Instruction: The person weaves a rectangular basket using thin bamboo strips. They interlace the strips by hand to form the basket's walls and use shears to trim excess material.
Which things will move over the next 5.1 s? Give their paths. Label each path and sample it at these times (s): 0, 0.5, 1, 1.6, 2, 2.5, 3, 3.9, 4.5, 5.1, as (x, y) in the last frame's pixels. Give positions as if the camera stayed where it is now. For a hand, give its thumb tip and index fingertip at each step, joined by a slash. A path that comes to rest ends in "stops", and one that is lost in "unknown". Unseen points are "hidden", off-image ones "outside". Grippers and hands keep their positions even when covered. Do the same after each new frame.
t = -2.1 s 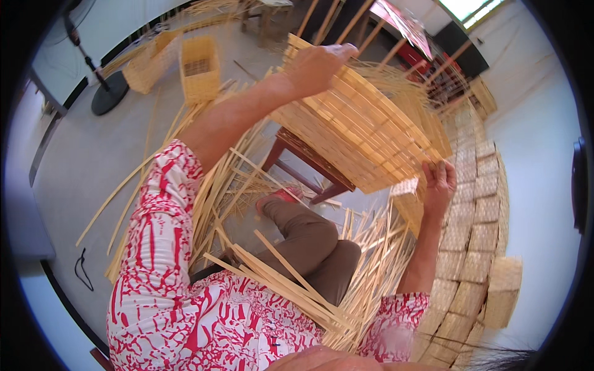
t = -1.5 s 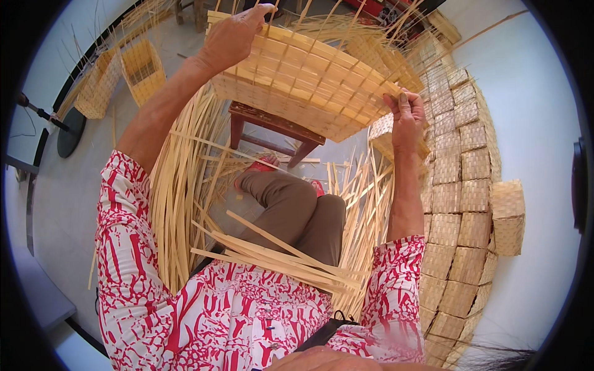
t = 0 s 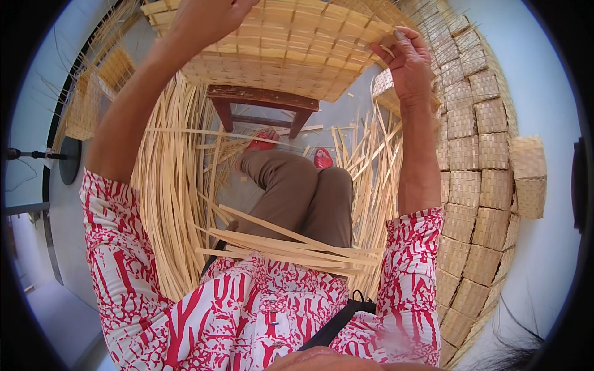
large unfinished woven bamboo basket: (274, 51) (269, 57) (285, 53) (265, 40) (261, 45) (268, 35) (250, 45) (250, 45) (268, 49) (268, 47)
left hand: outside outside/(293, 4) (305, 3)/(307, 5) (201, 3)/outside (201, 4)/(203, 4) (203, 9)/outside unknown
right hand: (400, 34)/(397, 29) (392, 30)/(386, 24) (398, 34)/(392, 29) (399, 36)/(394, 29) (401, 38)/(397, 33) (401, 33)/(396, 26) (392, 30)/(388, 25) (383, 24)/(378, 23) (381, 26)/(379, 25) (379, 23)/(372, 24)

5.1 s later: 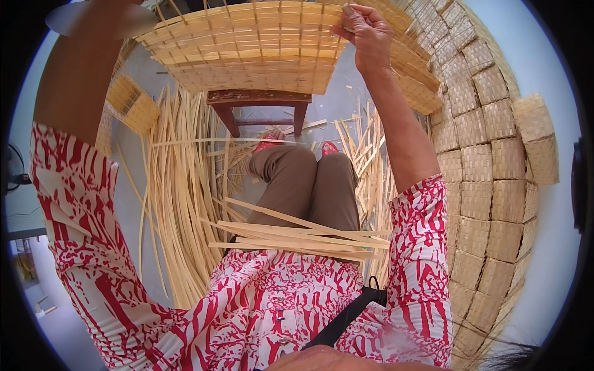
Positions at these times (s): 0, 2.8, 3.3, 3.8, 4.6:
large unfinished woven bamboo basket: (252, 48) hidden hidden hidden (218, 47)
flat bamboo strip: hidden hidden (300, 189) (459, 165) outside
right hand: (350, 7)/(345, 9) (356, 237)/(361, 235) (380, 220)/(377, 215) (446, 206)/(444, 200) outside

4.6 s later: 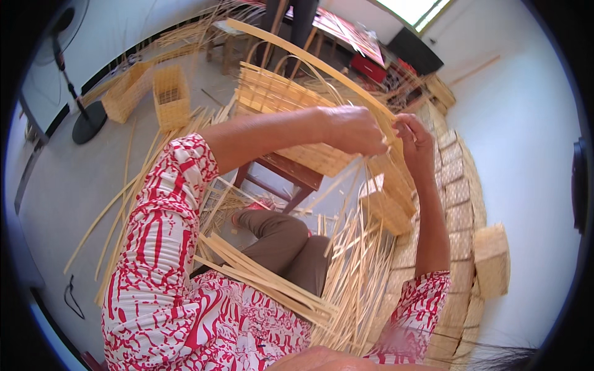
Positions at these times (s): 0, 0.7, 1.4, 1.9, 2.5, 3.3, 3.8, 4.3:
large unfinished woven bamboo basket: (302, 116) (281, 113) (303, 128) (307, 124) (316, 125) (312, 125) (315, 124) (321, 131)
flat bamboo strip: (320, 65) (314, 74) (321, 83) (325, 80) (320, 88) (325, 93) (325, 92) (337, 100)
left hand: (365, 146)/(370, 144) (356, 158)/(358, 154) (387, 145)/(399, 140) outside (289, 83)/(306, 67) (279, 58)/(280, 59) (271, 51)/(272, 52) (318, 81)/(314, 84)
right hand: (402, 123)/(397, 118) (381, 119)/(379, 111) (386, 129)/(381, 123) (403, 130)/(399, 123) (395, 143)/(390, 139) (410, 150)/(409, 147) stops

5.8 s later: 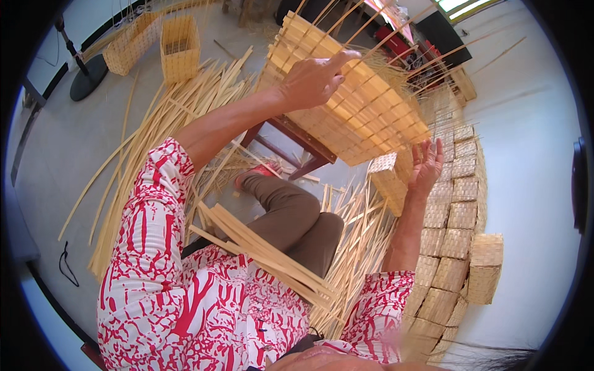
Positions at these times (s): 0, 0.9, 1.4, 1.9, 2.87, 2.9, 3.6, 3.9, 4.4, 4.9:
large unfinished woven bamboo basket: (343, 100) (332, 102) stops
bundle of short bamboo strips: (262, 255) (275, 263) (278, 270) (286, 273) stops
long flat bamboo strip: hidden hidden hidden hidden hidden hidden hidden hidden (325, 231) (362, 235)
left hand: (343, 76)/(353, 67) (204, 243)/(211, 221) (202, 240)/(197, 218) (202, 226)/(201, 218) (292, 356)/(315, 352) (288, 357)/(311, 353) (271, 367)/(276, 367) (263, 368)/(271, 367) (258, 367)/(263, 365) (276, 365)/(289, 368)
right hand: (433, 146)/(437, 138) (324, 290)/(319, 288) (319, 294)/(311, 292) (329, 294)/(323, 286) (306, 266)/(302, 266) (305, 266)/(301, 266) (291, 256)/(289, 253) (310, 248)/(313, 246) (306, 235)/(306, 234) (355, 262)/(357, 252)

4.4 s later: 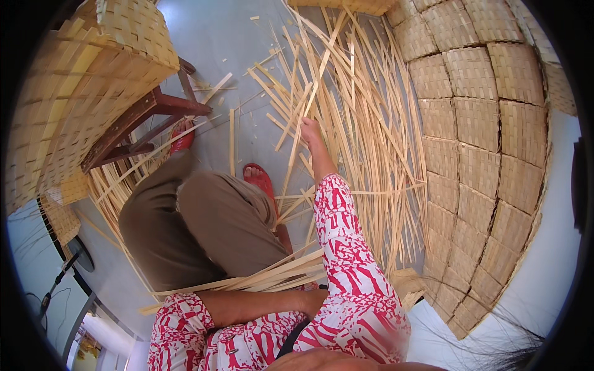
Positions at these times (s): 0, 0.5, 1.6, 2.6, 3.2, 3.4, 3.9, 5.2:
large unfinished woven bamboo basket: (79, 102) (79, 102) (79, 102) (79, 102) (63, 114) (68, 105) (67, 106) (71, 112)
long flat bamboo strip: (314, 97) (335, 94) outside hidden hidden hidden hidden hidden
left hand: (326, 328)/(337, 314) (329, 331)/(353, 317) unknown
right hand: (298, 122)/(298, 120) (356, 138)/(351, 118) (392, 161)/(393, 136) unknown

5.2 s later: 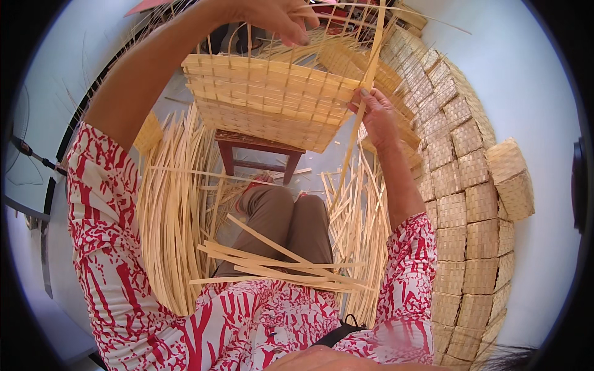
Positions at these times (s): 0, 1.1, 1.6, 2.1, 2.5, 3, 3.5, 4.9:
long flat bamboo strip: (368, 83) (419, 90) (299, 37) (301, 55) (300, 55) (286, 52) (318, 67) (342, 84)
left hand: (302, 45)/(312, 38) (312, 69)/(334, 68) (309, 89)/(330, 84) (309, 86)/(327, 84) (314, 83)/(326, 80) (313, 79)/(325, 77) (195, 3)/outside (337, 105)/(351, 91)
right hand: (365, 90)/(359, 91) (423, 90)/(416, 86) (365, 78)/(366, 86) (381, 83)/(380, 84) (382, 87)/(383, 90) (367, 83)/(366, 84) (381, 121)/(388, 109) (372, 94)/(366, 91)

